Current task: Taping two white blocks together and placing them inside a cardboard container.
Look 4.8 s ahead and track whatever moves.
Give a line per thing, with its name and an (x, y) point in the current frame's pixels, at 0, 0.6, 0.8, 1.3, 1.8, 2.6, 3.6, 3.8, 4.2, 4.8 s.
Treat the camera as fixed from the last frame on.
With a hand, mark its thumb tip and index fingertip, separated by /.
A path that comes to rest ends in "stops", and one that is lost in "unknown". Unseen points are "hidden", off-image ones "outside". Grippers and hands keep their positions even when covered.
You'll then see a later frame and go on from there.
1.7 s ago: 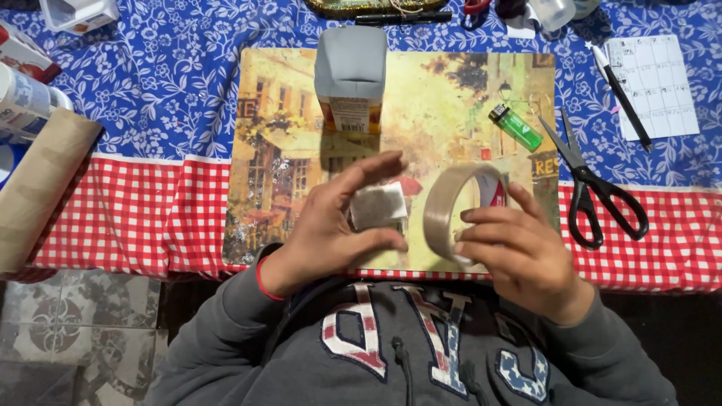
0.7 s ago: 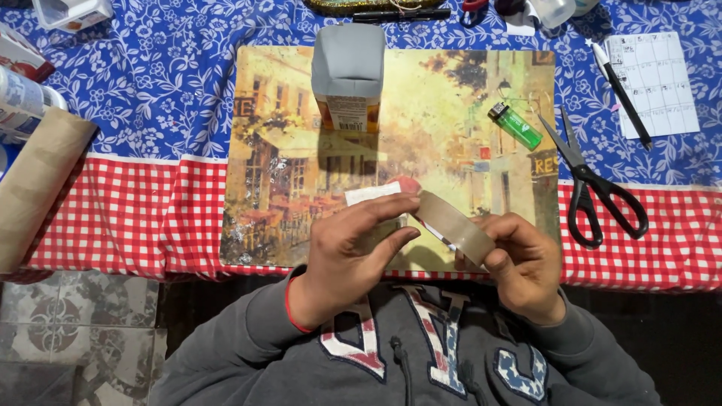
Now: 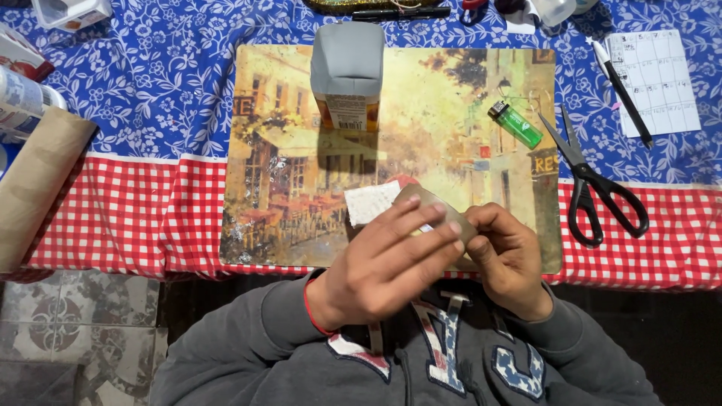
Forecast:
roll of clear tape: (438, 226) (461, 209) (470, 198) (447, 231) (452, 231) (449, 239) (448, 244) (449, 244) (442, 245) (438, 241)
left hand: (431, 263)/(451, 234) (418, 214)/(416, 188) (422, 221)/(423, 192) (417, 215)/(421, 185) (419, 220)/(422, 201) (437, 248)/(434, 219) (430, 254)/(429, 223) (429, 255)/(418, 235) (428, 266)/(429, 214) (408, 230)/(408, 218)
right hand: (473, 242)/(463, 231) (516, 234)/(488, 222) (513, 234)/(496, 229) (476, 262)/(473, 259) (462, 288)/(458, 248) (515, 219)/(486, 245) (509, 227)/(471, 244) (511, 229)/(469, 241) (503, 229)/(451, 228) (490, 215)/(446, 229)

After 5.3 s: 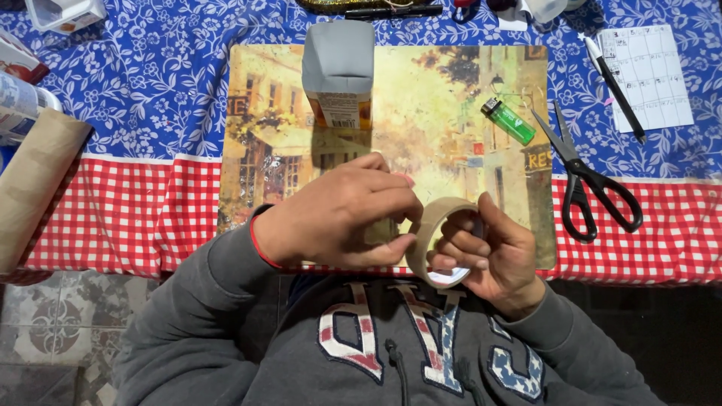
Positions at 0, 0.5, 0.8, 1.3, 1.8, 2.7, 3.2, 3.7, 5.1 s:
roll of clear tape: (447, 241) (455, 212) (466, 201) (470, 203) (485, 215) (497, 217) (486, 237) (470, 218) (484, 204)
pair of white foam blocks: (375, 194) (375, 194) (375, 194) (375, 194) (376, 198) (377, 198) (406, 212) (394, 194) (397, 203)
left hand: (408, 245)/(412, 223) (422, 216)/(416, 199) (413, 234)/(408, 225) (412, 269)/(412, 256) (370, 202)/(359, 200) (388, 221)/(376, 168) (427, 248)/(408, 179) (415, 245)/(389, 160) (375, 182)/(376, 178)
right hand: (489, 195)/(464, 219) (427, 265)/(444, 237) (431, 242)/(454, 232) (456, 217)/(461, 207) (449, 222)/(445, 215) (470, 193)/(463, 193) (457, 225)/(451, 226) (431, 212)/(428, 212) (416, 198)/(425, 192)

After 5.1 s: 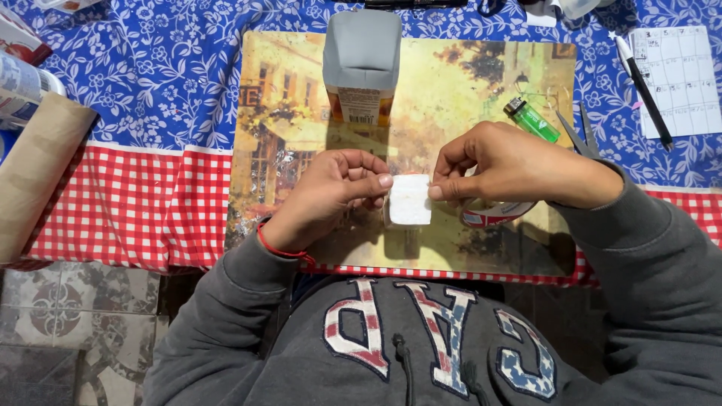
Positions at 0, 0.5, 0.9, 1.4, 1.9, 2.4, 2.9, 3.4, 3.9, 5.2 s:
roll of clear tape: (496, 205) (495, 204) (491, 206) (486, 208) (485, 211) (464, 223) (438, 213) (455, 223) (445, 211) (456, 199)
pair of white foam blocks: (410, 200) (410, 200) (410, 200) (410, 200) (410, 200) (389, 180) (386, 172) (393, 169) (389, 170) (410, 187)
left hand: (387, 180)/(389, 176) (387, 180)/(389, 176) (391, 186)/(390, 179) (379, 186)/(380, 176) (441, 243)/(410, 175) (410, 202)/(378, 149) (407, 197)/(376, 139) (401, 197)/(389, 149) (387, 189)/(383, 141) (380, 193)/(405, 162)
right hand: (428, 197)/(437, 192) (429, 195)/(441, 194) (429, 197)/(436, 196) (426, 199)/(434, 203) (425, 199)/(435, 199) (433, 195)/(419, 186) (433, 218)/(430, 206) (456, 243)/(459, 274) (440, 213)/(438, 243) (443, 211)/(442, 233)

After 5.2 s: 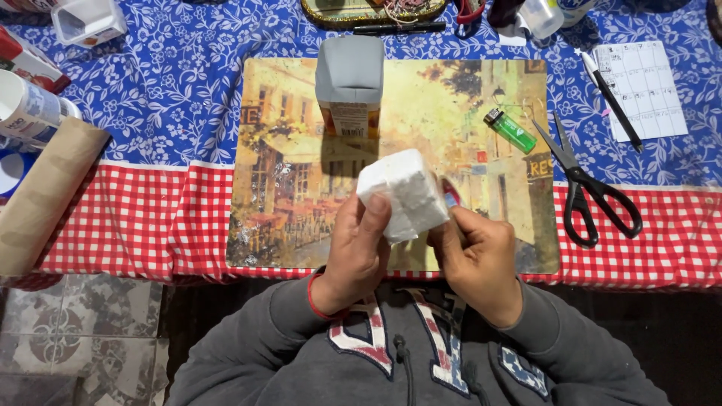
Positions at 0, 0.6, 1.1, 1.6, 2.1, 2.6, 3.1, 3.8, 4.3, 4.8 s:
roll of clear tape: (448, 205) (473, 192) (493, 181) (487, 178) (466, 217) (473, 204) (499, 171) (435, 201) (458, 210) (448, 213)
pair of white foam blocks: (403, 195) (381, 198) (391, 196) (397, 226) (406, 275) (405, 222) (400, 234) (413, 258) (403, 257) (434, 258)
left hand: (374, 201)/(397, 171) (381, 207)/(399, 171) (351, 172)/(403, 171) (365, 189)/(427, 198) (409, 249)/(441, 265) (430, 259)/(411, 186) (417, 283)/(419, 203) (422, 322)/(413, 218) (386, 333)/(425, 231) (399, 307)/(452, 225)
right hand: (435, 217)/(436, 239) (441, 219)/(471, 240) (456, 207)/(490, 223) (444, 231)/(454, 180) (453, 279)/(415, 223) (445, 254)/(424, 187) (475, 224)/(497, 192) (434, 241)/(447, 210) (446, 240)/(445, 221) (471, 250)/(433, 226)

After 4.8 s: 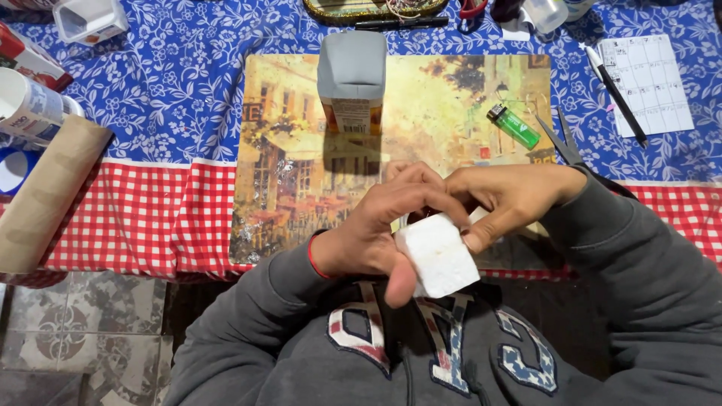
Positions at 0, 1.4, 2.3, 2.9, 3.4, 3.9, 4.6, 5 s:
roll of clear tape: (451, 211) (480, 223) (502, 160) (471, 172) (480, 178) (472, 174) (477, 175) (472, 187)
pair of white foam blocks: (437, 256) (396, 185) (397, 205) (401, 207) (390, 195) (395, 212) (400, 198) (386, 189)
left hand: (401, 304)/(455, 222) (418, 211)/(395, 145) (400, 224)/(395, 161) (397, 225)/(406, 157) (419, 234)/(387, 163) (372, 244)/(418, 187) (390, 196)/(386, 142) (414, 234)/(396, 153)
right hand: (474, 248)/(436, 224) (464, 251)/(473, 226) (474, 200)/(534, 190) (444, 220)/(491, 204) (429, 226)/(480, 218) (460, 222)/(484, 206) (432, 223)/(473, 212) (449, 232)/(492, 222)

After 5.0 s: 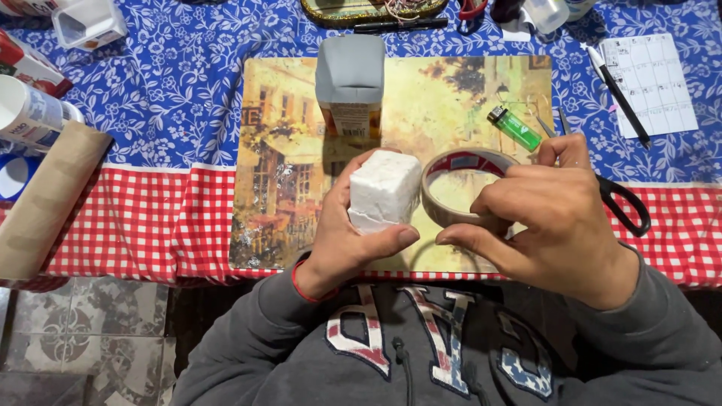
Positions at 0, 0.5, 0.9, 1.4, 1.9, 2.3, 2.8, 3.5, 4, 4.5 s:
roll of clear tape: (470, 189) (468, 177) (478, 178) (488, 194) (477, 179) (462, 207) (450, 183) (439, 166) (432, 158) (412, 134)
pair of white foam blocks: (385, 192) (396, 205) (397, 204) (387, 207) (398, 216) (400, 227) (395, 243) (398, 244) (404, 236) (401, 221)
black-handled scissors: (588, 177) (588, 177) (588, 177) (588, 177) (588, 177) (588, 177) (588, 177) (588, 177) (589, 184) (629, 188)
left hand: (413, 236)/(395, 155) (397, 244)/(420, 172) (400, 248)/(398, 157) (406, 243)/(400, 184) (392, 250)/(412, 187) (419, 235)/(414, 184) (405, 207)/(415, 184) (413, 235)/(432, 204) (414, 227)/(423, 186) (410, 208)/(412, 168)
right hand: (448, 235)/(491, 224) (446, 213)/(473, 200) (444, 229)/(482, 215) (465, 244)/(508, 237) (447, 233)/(477, 213) (458, 230)/(480, 210) (475, 191)/(462, 149) (539, 168)/(554, 126) (601, 210)/(610, 176) (660, 225)/(652, 191)

